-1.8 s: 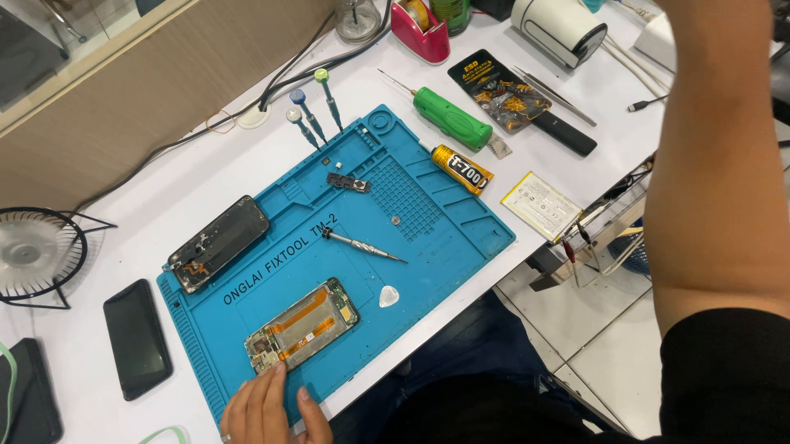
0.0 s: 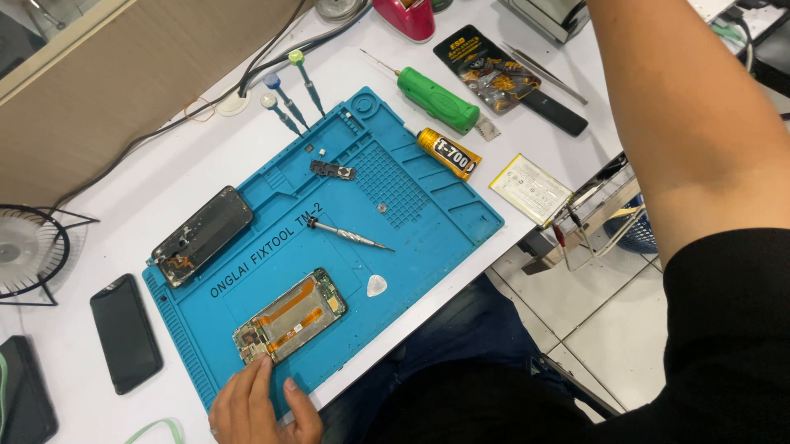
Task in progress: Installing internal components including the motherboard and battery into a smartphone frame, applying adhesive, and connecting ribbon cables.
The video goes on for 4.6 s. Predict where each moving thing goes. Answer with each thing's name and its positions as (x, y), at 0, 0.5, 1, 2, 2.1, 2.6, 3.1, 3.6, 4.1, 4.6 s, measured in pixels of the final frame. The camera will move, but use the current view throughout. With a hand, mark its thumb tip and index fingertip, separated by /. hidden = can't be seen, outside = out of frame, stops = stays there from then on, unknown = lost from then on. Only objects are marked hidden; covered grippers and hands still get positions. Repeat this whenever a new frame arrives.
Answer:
left hand: (287, 379)/(266, 361) (290, 380)/(270, 361) (287, 380)/(265, 361) (272, 385)/(270, 401) (261, 390)/(274, 410) (226, 419)/(253, 424) (231, 410)/(258, 415) (241, 398)/(253, 410) (257, 386)/(229, 381) (259, 386)/(230, 382)

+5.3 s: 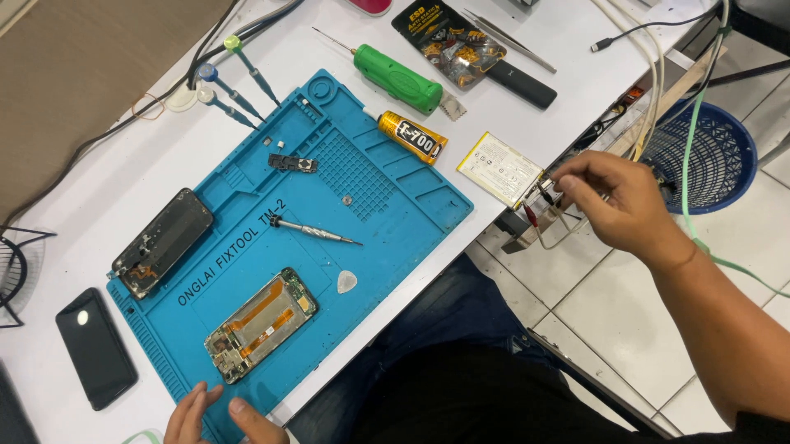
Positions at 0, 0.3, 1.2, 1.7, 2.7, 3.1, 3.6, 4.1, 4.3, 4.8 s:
black alligator clip lead: (547, 197) (546, 197) (549, 198) (546, 193) (575, 214) (540, 259) (535, 259) (532, 258) (530, 260) (590, 250)
left hand: (229, 390)/(202, 387) (230, 391)/(203, 390) (229, 392)/(205, 393) (231, 393)/(204, 391) (314, 393)/(292, 384) (521, 271)/(526, 249) (512, 260)/(517, 259) (519, 259)/(526, 261) (514, 261)/(527, 263) (414, 291)/(400, 264)
right hand: (568, 177)/(554, 177) (547, 197)/(536, 195) (554, 194)/(544, 194) (549, 190)/(545, 195) (593, 216)/(571, 214) (556, 257)/(543, 255) (537, 268)/(529, 261) (538, 271)/(525, 260) (537, 272)/(527, 264) (598, 258)/(576, 244)

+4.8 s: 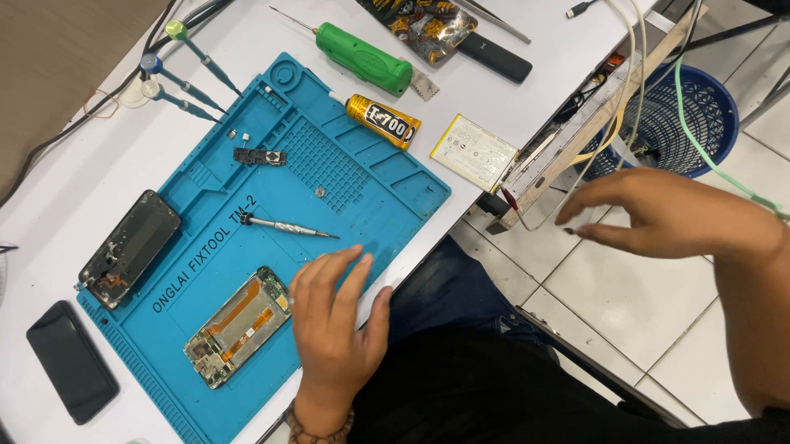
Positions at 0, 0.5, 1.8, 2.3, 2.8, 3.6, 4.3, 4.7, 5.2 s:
white phone battery with yellow edges: (473, 152) (473, 152) (473, 152) (481, 158) (269, 249) (162, 260) (188, 262) (192, 265) (197, 264)
red alligator clip lead: (510, 199) (504, 202) (557, 229) hidden hidden hidden hidden hidden hidden
left hand: (389, 286)/(371, 261) (343, 319)/(327, 300) (344, 321)/(329, 302) (339, 323)/(324, 305) (222, 327)/(175, 287) (131, 267)/(111, 248) (156, 265)/(141, 256) (157, 265)/(149, 260) (150, 257)/(167, 257)
right hand: (577, 238)/(555, 225) (505, 200)/(497, 207) (556, 210)/(545, 204) (501, 166)/(527, 135) (280, 232)/(236, 146) (150, 256)/(104, 210) (183, 241)/(169, 225) (187, 246)/(177, 234) (188, 248)/(180, 238)

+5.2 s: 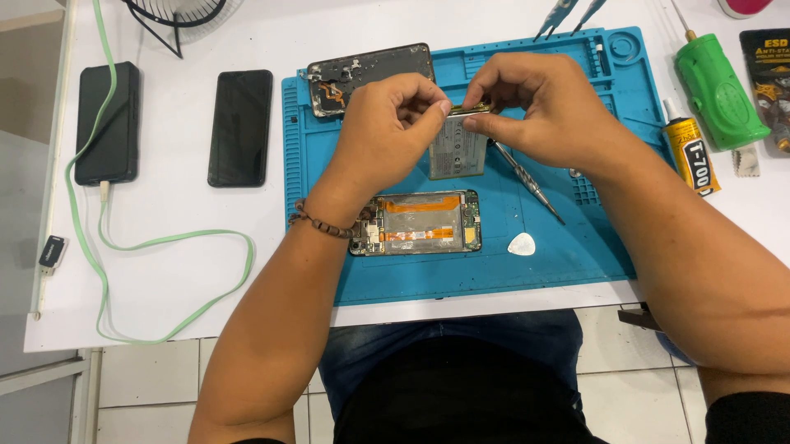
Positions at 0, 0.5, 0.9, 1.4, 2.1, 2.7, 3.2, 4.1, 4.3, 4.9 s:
white phone battery with yellow edges: (458, 143) (459, 143) (459, 144) (459, 147) (460, 150) (460, 152) (454, 106) (463, 114) (457, 119) (435, 214)
left hand: (443, 105)/(450, 117) (448, 107)/(454, 123) (451, 110)/(457, 124) (449, 105)/(449, 124) (455, 118)/(453, 133) (449, 119)/(448, 130) (427, 74)/(431, 73) (381, 253)/(382, 226) (383, 254)/(382, 228) (375, 258)/(378, 233)
right hand: (464, 124)/(469, 109) (470, 110)/(468, 109) (467, 112)/(467, 106) (470, 114)/(468, 113) (472, 114)/(470, 116) (470, 118)/(471, 117) (466, 112)/(463, 64) (458, 125)/(457, 75) (449, 145)/(447, 84) (428, 257)/(409, 190)

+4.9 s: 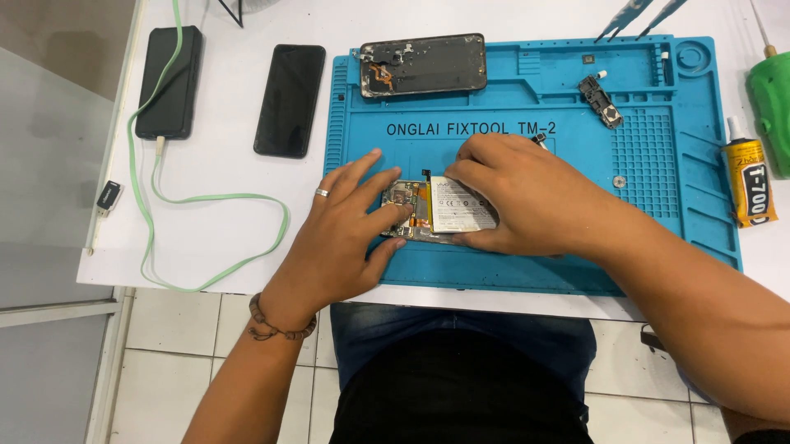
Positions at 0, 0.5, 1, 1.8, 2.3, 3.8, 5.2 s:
white phone battery with yellow edges: (467, 205) (464, 201) (486, 151) (482, 142) (474, 154) (463, 156) (463, 156)
yellow T-7000 glue tube: (749, 181) (749, 181) (749, 181) (749, 181) (749, 181) (438, 208) (454, 190)
open smartphone frame with orange ribbon cables: (442, 212) (441, 206) (443, 207) (442, 217) (441, 221) (425, 225) (425, 225)
small white glue cap: (733, 128) (733, 128) (733, 128) (733, 128) (733, 128) (387, 215) hidden
left hand: (403, 239)/(409, 215) (405, 239)/(407, 204) (407, 241)/(407, 201) (411, 250)/(404, 214) (400, 251)/(406, 216) (348, 246)/(385, 213) (401, 254)/(390, 257)
right hand: (455, 246)/(444, 177) (450, 251)/(442, 174) (465, 194)/(459, 134) (479, 153)/(459, 120) (462, 182)/(467, 122) (431, 230)/(430, 188) (445, 193)/(442, 183)

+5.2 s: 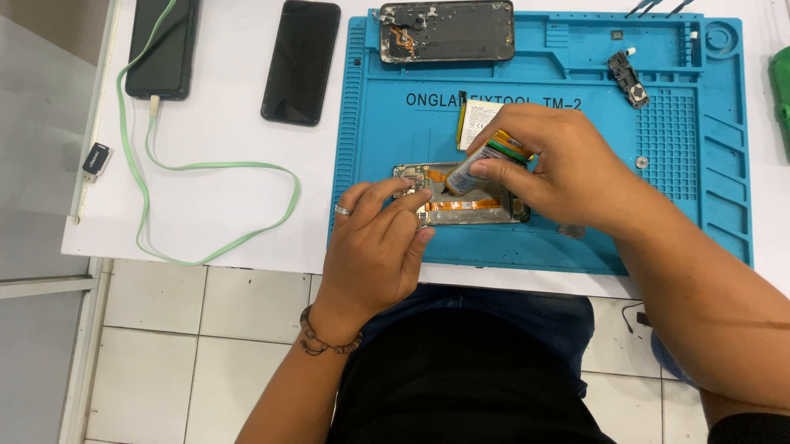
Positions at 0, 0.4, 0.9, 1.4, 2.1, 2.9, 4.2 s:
yellow T-7000 glue tube: (486, 163) (494, 159) (509, 157) (522, 150) (530, 124) (510, 137) (487, 178)
right hand: (475, 166)/(471, 155) (482, 162)/(478, 153) (498, 155)/(489, 147) (511, 151)/(505, 143) (520, 125)/(518, 118) (499, 135)/(497, 128) (479, 179)/(470, 173)

